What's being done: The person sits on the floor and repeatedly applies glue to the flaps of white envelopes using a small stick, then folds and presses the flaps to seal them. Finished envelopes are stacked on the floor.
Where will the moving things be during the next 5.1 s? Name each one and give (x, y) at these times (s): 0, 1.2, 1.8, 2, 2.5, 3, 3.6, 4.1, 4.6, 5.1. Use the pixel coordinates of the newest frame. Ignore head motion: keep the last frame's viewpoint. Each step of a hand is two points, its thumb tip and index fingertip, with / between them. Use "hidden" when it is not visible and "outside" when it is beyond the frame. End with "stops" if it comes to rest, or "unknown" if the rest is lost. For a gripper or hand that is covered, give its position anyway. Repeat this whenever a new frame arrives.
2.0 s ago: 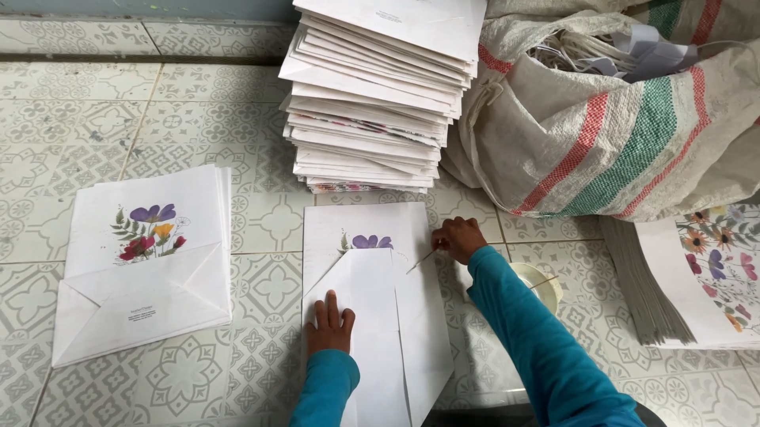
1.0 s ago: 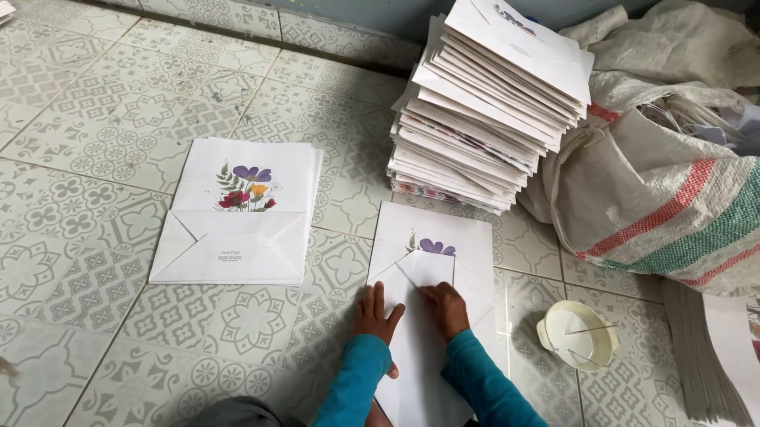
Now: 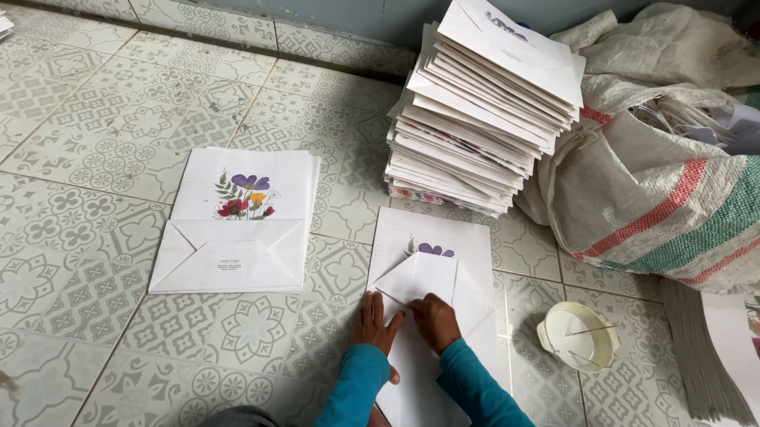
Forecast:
thin glue stick: (392, 298) (597, 350) (594, 365) (486, 320) (416, 288) (401, 298) (433, 304) (565, 332) (577, 339) (584, 359)
white floral paper bag: (430, 313) (423, 313) (428, 323) (432, 325) (435, 319) (435, 321) (432, 308) (418, 310) (407, 298) (413, 296)
left hand: (391, 375)/(399, 310) (386, 369)/(395, 304) (391, 372)/(400, 306) (394, 376)/(404, 307) (396, 380)/(406, 310) (399, 383)/(408, 311) (396, 373)/(395, 321) (388, 368)/(381, 330) (365, 366)/(357, 325) (379, 368)/(363, 328)
right hand: (418, 310)/(411, 304) (621, 374)/(614, 365) (615, 395)/(610, 385) (506, 344)/(503, 334) (435, 313)/(430, 303) (429, 315)/(422, 305) (448, 334)/(444, 328) (578, 372)/(575, 361) (599, 353)/(594, 348) (611, 380)/(603, 369)

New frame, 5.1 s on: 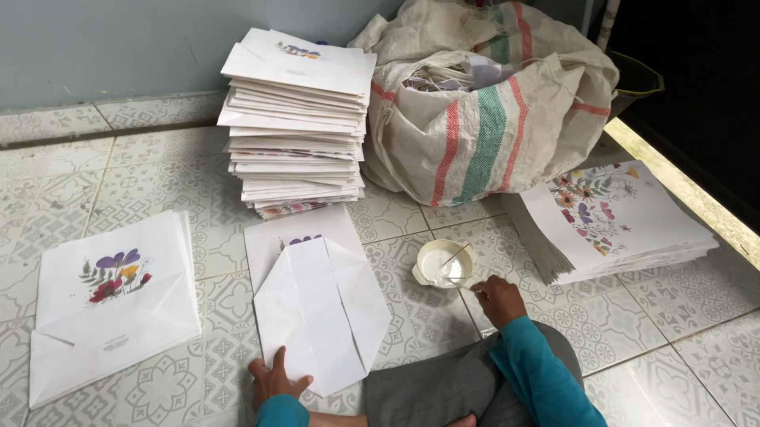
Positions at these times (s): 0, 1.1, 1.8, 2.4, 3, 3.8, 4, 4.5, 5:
thin glue stick: (460, 285) (403, 340) (409, 337) (404, 347) (370, 373) (353, 381) (369, 372) (384, 371) (402, 364)
left hand: (306, 376)/(280, 348) (368, 373)/(372, 365) (367, 377)/(370, 374) (366, 379)/(369, 379) (326, 386)/(348, 371) stops
right hand: (481, 291)/(474, 286) (430, 346)/(423, 341) (432, 347)/(424, 342) (429, 360)/(418, 355) (398, 372)/(389, 369) (380, 379)/(372, 377) (397, 371)/(387, 368) (412, 380)/(403, 375) (431, 376)/(420, 367)

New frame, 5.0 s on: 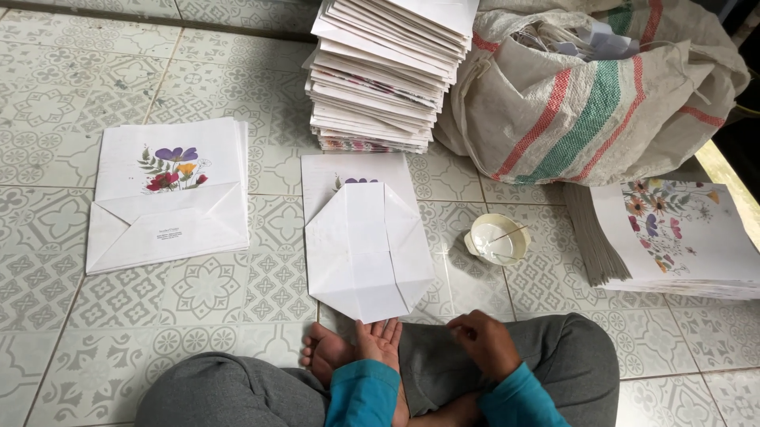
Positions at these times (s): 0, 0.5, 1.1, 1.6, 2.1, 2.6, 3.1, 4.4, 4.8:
thin glue stick: (435, 318) (498, 263) (482, 257) (343, 281) (336, 286) (356, 297) (353, 292) (510, 275) (510, 275)
white floral paper bag: (366, 237) (374, 237) (362, 235) (349, 234) (344, 238) (346, 239) (351, 242) (364, 205) (358, 196)
left hand: (356, 323)/(375, 310) (351, 315)/(362, 309) (363, 306)/(338, 294) (366, 328)/(336, 314) (366, 349)/(334, 327) (360, 331)/(328, 305) (360, 336)/(328, 308) (334, 249)/(335, 246) (339, 251)/(331, 222)
right hand: (461, 335)/(452, 325) (525, 271)/(518, 270) (494, 273)/(489, 265) (358, 270)/(351, 271) (350, 274)/(344, 275) (373, 283)/(366, 286) (371, 282)/(363, 283) (362, 279)/(365, 248) (374, 233)/(389, 206)

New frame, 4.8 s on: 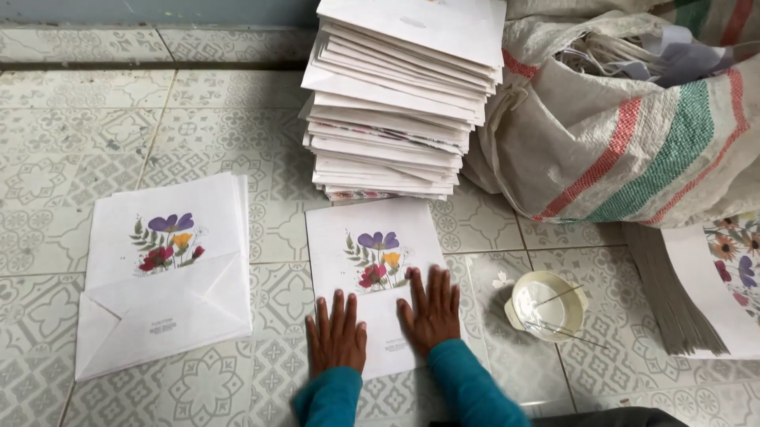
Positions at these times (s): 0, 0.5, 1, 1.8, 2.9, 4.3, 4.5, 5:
thin glue stick: (566, 334) (566, 334) hidden hidden hidden (538, 312) (546, 306) (570, 323)
white floral paper bag: (380, 285) (396, 297) (439, 207) (428, 34) (435, 8) stops
white floral paper bag: (166, 273) (166, 273) (166, 273) (166, 273) (324, 326) (379, 318) (381, 318) (395, 323)
right hand: (402, 304)/(417, 270) (446, 329)/(463, 295) (531, 242)/(533, 211) (457, 86)/(474, 70) (408, 378)/(392, 369) (583, 332)/(578, 326) (589, 330)/(584, 321) (613, 356)/(603, 347)

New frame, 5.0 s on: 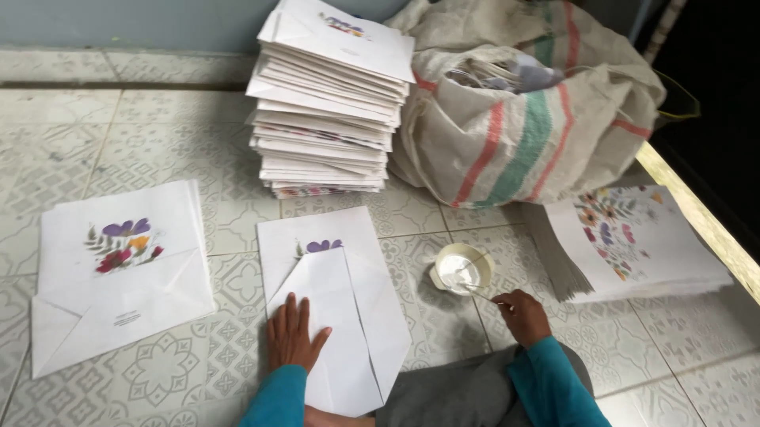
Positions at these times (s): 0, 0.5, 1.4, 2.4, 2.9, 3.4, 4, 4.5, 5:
thin glue stick: (479, 294) (370, 253) (359, 252) (319, 273) (307, 296) (303, 301) (303, 286) stops
white floral paper bag: (335, 308) (315, 292) (314, 273) (317, 295) (311, 301) (313, 301) (309, 298) stops
left hand: (327, 330)/(302, 301) (322, 323)/(298, 294) (321, 321)/(297, 289) (321, 320)/(296, 297) (310, 317)/(288, 305) (300, 317)/(280, 310) (298, 318)/(284, 303) stops
right hand: (501, 308)/(494, 301) (390, 240)/(384, 241) (376, 238)/(370, 238) (347, 284)/(339, 278) (334, 308)/(327, 301) (329, 311)/(322, 305) (324, 272)/(318, 272) (315, 273)/(311, 272) (324, 269)/(319, 269)

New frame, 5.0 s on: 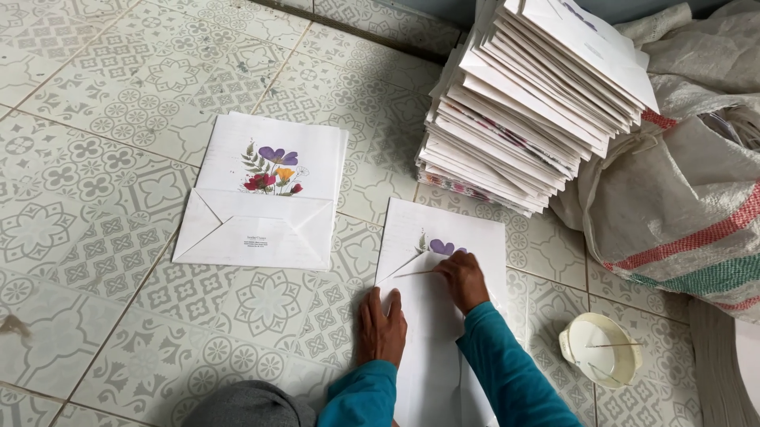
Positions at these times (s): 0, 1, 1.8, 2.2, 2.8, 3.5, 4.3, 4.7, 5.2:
thin glue stick: (413, 273) (419, 283) (614, 371) (615, 368) (536, 418) outside (532, 424) (543, 420) (614, 380)
white floral paper bag: (442, 308) (439, 312) (418, 309) (437, 309) (455, 324) (453, 325) (451, 323) (451, 324) (459, 327)
left hand: (398, 311)/(396, 291) (398, 313)/(394, 292) (432, 406)/(428, 386) (441, 411)/(448, 409) outside/(482, 422) outside/(483, 426) outside/(480, 426) outside/(477, 426) outside/(454, 417)
right hand: (440, 271)/(435, 268) (448, 306)/(440, 295) (645, 391)/(633, 382) (645, 388)/(637, 382) outside outside outside outside (649, 409)/(636, 400)

